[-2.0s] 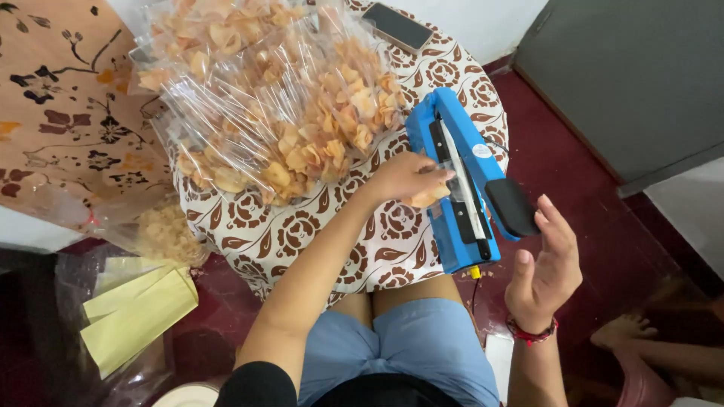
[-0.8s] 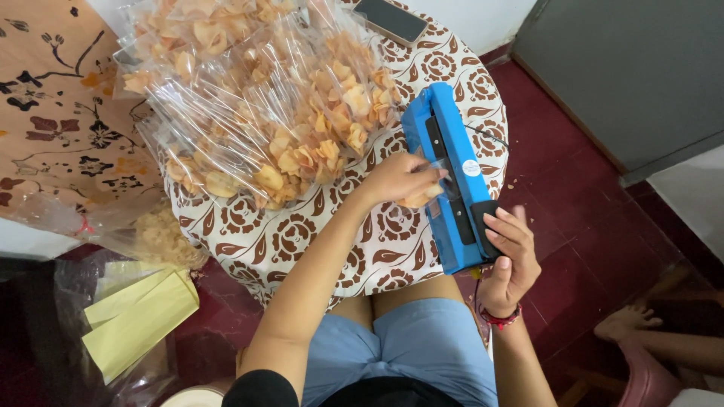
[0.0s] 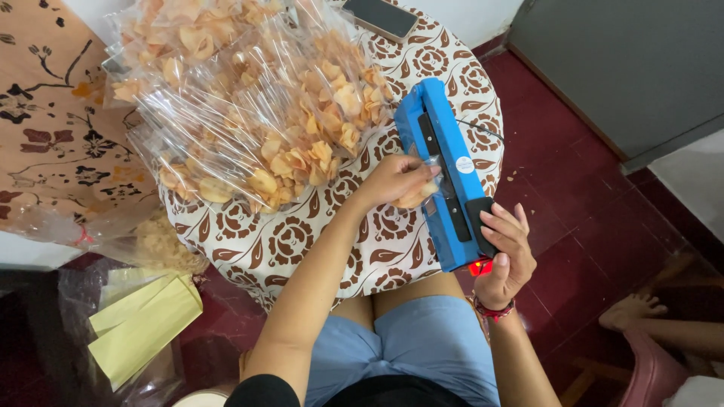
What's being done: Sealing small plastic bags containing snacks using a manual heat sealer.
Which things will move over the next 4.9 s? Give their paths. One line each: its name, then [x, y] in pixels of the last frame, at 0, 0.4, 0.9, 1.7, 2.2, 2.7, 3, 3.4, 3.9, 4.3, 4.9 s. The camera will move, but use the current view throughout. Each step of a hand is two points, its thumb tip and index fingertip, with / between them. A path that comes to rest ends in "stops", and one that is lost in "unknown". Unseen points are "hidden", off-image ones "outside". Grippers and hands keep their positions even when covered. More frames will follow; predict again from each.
small clear bag of chips: [419, 191] [418, 191] [418, 191] [418, 191] [419, 191] [421, 188] [415, 193] [392, 258] [394, 267] [397, 268] [401, 271]
blue heat sealer lever with black grip: [465, 171] [464, 170] [465, 170] [464, 170] [469, 162] [477, 152] stops
left hand: [431, 159]/[428, 176] [433, 162]/[430, 176] [433, 162]/[431, 175] [432, 165]/[429, 177] [434, 166]/[432, 176] [430, 175]/[425, 186] [412, 186]/[405, 195] [393, 250]/[380, 262] [397, 264]/[381, 270] stops
right hand: [505, 256]/[480, 232] [504, 256]/[479, 232] [504, 256]/[479, 232] [503, 256]/[479, 232] [517, 248]/[488, 220] [549, 240]/[532, 182] [524, 273]/[498, 259] [447, 256]/[445, 240] [418, 257]/[427, 269] [415, 263]/[419, 241] [434, 254]/[425, 250]

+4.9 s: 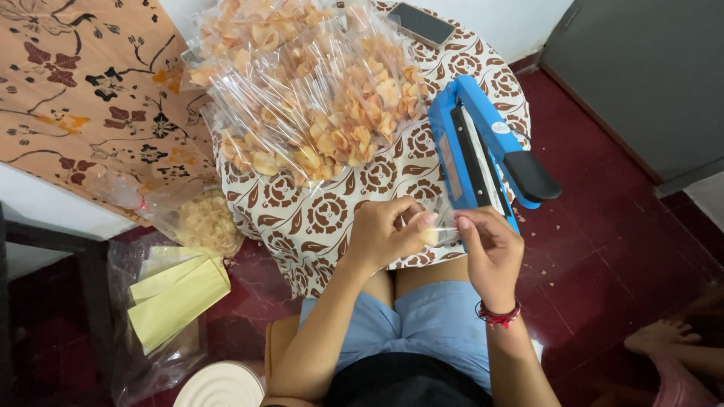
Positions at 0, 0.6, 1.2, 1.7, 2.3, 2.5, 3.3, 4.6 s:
small clear bag of chips: [430, 231] [423, 229] [444, 186] [461, 171] [454, 169] [453, 169] stops
blue heat sealer lever with black grip: [503, 137] [503, 137] [503, 137] [503, 137] [501, 135] [493, 136] [484, 148] [484, 151]
left hand: [432, 218]/[416, 229] [419, 234]/[418, 208] [447, 179]/[442, 171] [467, 161]/[457, 167] [456, 160]/[450, 166] [458, 158]/[450, 165] [451, 160]/[450, 160] [449, 160]/[449, 162]
right hand: [460, 217]/[452, 214] [462, 214]/[457, 220] [577, 218]/[564, 216] [560, 210]/[547, 213] [500, 132]/[486, 112] [496, 148]/[483, 124] [489, 169]/[479, 134] [492, 173]/[480, 137]

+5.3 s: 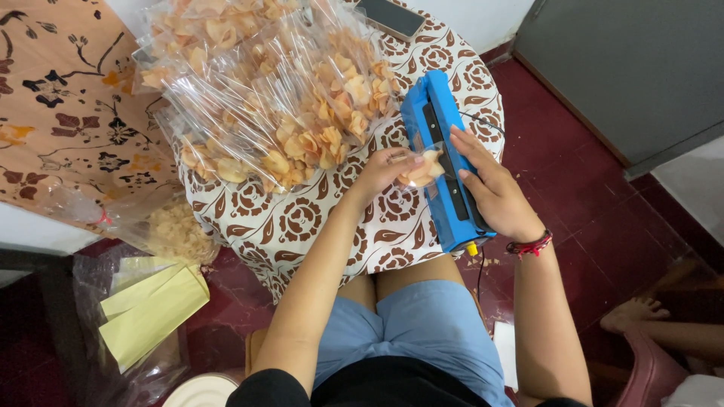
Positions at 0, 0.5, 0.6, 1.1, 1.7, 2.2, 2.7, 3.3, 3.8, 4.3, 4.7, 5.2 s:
small clear bag of chips: [421, 168] [420, 169] [420, 168] [421, 169] [421, 168] [420, 169] [421, 169] [408, 229] [409, 257] [408, 255] [409, 256] [416, 254]
blue heat sealer lever with black grip: [456, 149] [455, 149] [455, 148] [465, 139] [472, 135] stops
left hand: [421, 159]/[423, 160] [421, 160]/[421, 162] [421, 160]/[420, 161] [423, 161]/[421, 162] [419, 160]/[420, 163] [419, 159]/[418, 160] [418, 162]/[417, 160] [402, 240]/[396, 217] [408, 250]/[409, 240] [402, 240]/[405, 235] [408, 237]/[408, 238] [417, 247]/[413, 245]
right hand: [465, 173]/[449, 137] [462, 172]/[447, 138] [461, 170]/[446, 137] [477, 136]/[458, 118] [565, 127]/[517, 125] [540, 166]/[509, 157] [539, 184]/[516, 183] [439, 222]/[437, 210] [432, 224]/[426, 224] [433, 249]/[420, 224] [428, 237]/[420, 226] [428, 233]/[425, 230]

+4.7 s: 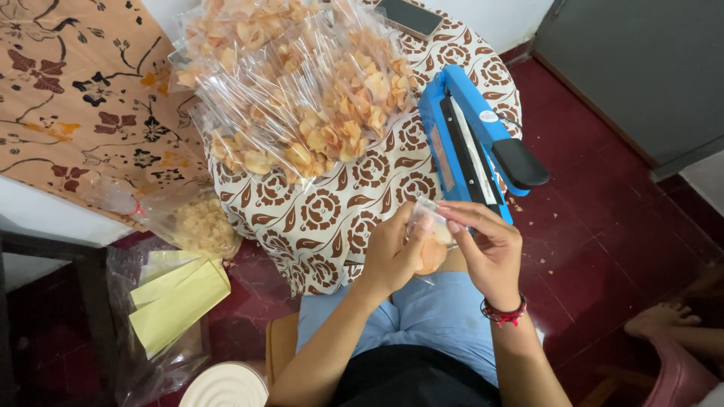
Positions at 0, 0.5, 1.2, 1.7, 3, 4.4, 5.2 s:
small clear bag of chips: [430, 240] [436, 238] [436, 239] [432, 237] [451, 147] [439, 138] [438, 139]
blue heat sealer lever with black grip: [492, 124] [492, 124] [492, 124] [492, 124] [492, 124] [482, 131] [481, 139]
left hand: [430, 221]/[429, 224] [438, 231]/[434, 230] [437, 232]/[432, 228] [436, 257]/[433, 231] [438, 143]/[436, 143] [429, 132]/[427, 138] [428, 133]/[425, 141]
right hand: [449, 221]/[441, 211] [448, 219]/[445, 216] [444, 217]/[444, 215] [454, 217]/[454, 218] [596, 119]/[577, 123] [503, 165]/[481, 135] [495, 177]/[478, 143]

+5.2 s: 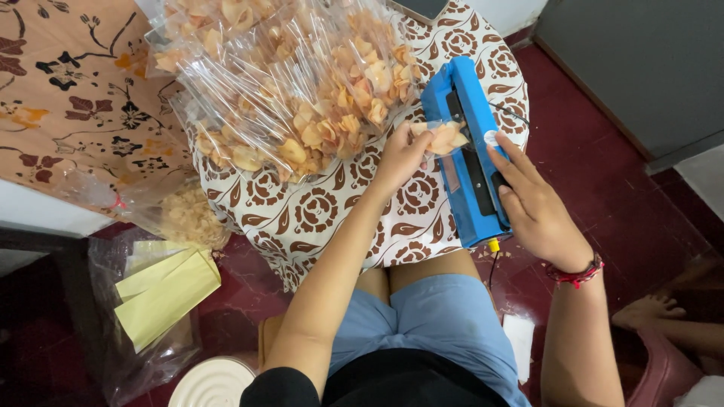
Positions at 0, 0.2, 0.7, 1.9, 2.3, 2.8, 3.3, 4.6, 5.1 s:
blue heat sealer lever with black grip: [492, 142] [493, 144] [495, 145] [498, 147] [496, 147] [494, 141] [498, 129] [496, 136] [490, 141]
left hand: [432, 131]/[428, 140] [435, 137]/[428, 142] [428, 126]/[430, 139] [405, 127]/[427, 141] [427, 136]/[433, 136] [431, 144]/[435, 133] [430, 141]/[435, 134] [427, 137]/[432, 126] [425, 132]/[431, 123]
right hand: [506, 185]/[489, 147] [505, 188]/[487, 147] [507, 187]/[488, 148] [510, 188]/[491, 148] [510, 189]/[490, 149] [522, 169]/[499, 155] [540, 136]/[509, 144] [528, 152]/[505, 151] [528, 167]/[502, 162]

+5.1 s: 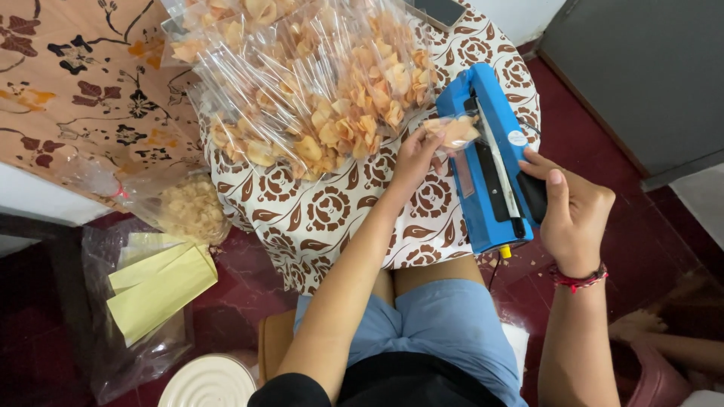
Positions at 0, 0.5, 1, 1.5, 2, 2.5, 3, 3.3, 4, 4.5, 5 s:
small clear bag of chips: [454, 132] [454, 133] [453, 133] [453, 133] [453, 134] [453, 133] [439, 141] [406, 171] [434, 224] stops
blue heat sealer lever with black grip: [517, 144] [512, 153] [513, 154] [513, 153] [513, 153] [527, 136] [532, 130] stops
left hand: [444, 134]/[448, 125] [442, 135]/[441, 128] [441, 134]/[441, 128] [442, 134]/[441, 128] [441, 135]/[441, 128] [443, 133]/[447, 126] [428, 144]/[430, 137] [388, 184]/[395, 167] [400, 237]/[414, 204] [410, 239]/[423, 211] [410, 236]/[421, 212]
right hand: [556, 170]/[525, 165] [536, 200]/[513, 179] [538, 206]/[512, 180] [539, 207]/[512, 179] [540, 205]/[511, 178] [580, 175]/[543, 153] [591, 164]/[548, 145] [600, 184]/[583, 161] [488, 203]/[482, 222] [498, 187]/[480, 234] [507, 168]/[482, 219]

